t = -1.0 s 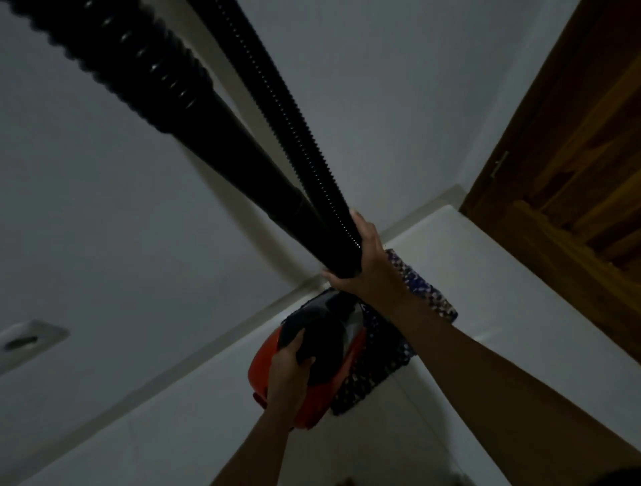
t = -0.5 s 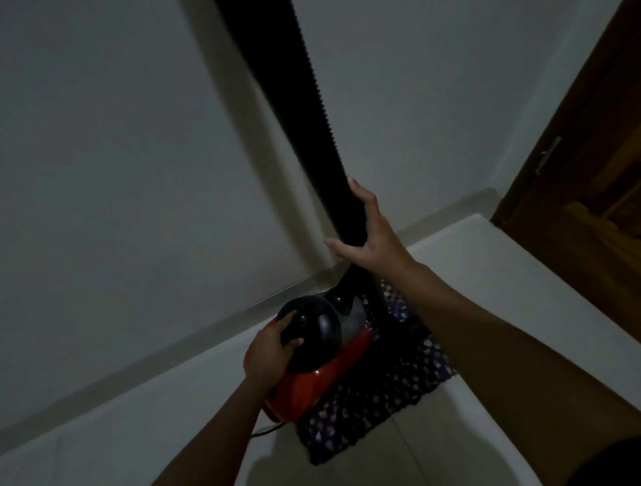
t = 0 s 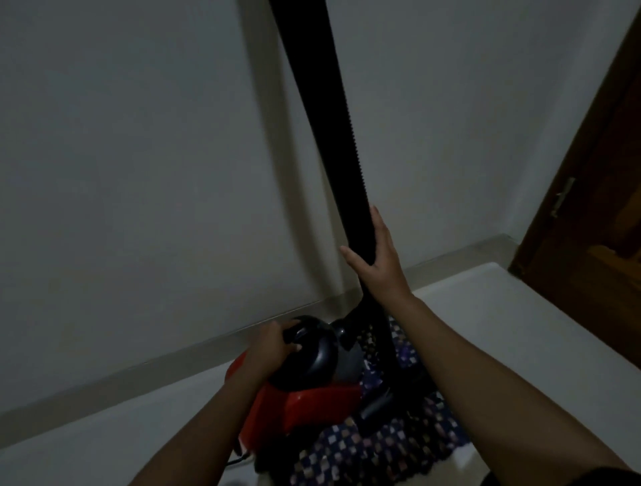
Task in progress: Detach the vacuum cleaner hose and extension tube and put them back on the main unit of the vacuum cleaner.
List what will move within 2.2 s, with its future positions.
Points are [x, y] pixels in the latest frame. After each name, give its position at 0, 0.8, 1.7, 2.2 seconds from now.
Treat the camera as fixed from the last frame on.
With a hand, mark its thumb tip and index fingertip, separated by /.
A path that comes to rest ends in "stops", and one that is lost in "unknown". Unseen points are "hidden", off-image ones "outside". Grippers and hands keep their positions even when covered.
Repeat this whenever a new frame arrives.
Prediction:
black extension tube with ribbed hose: [335, 150] [333, 187] [311, 196] [318, 191]
left hand: [297, 351]/[301, 325] [316, 330]/[320, 308] [314, 328]/[312, 314] [310, 331]/[309, 311]
right hand: [342, 247]/[370, 203] [338, 256]/[360, 213] [321, 271]/[345, 231] [326, 273]/[350, 235]

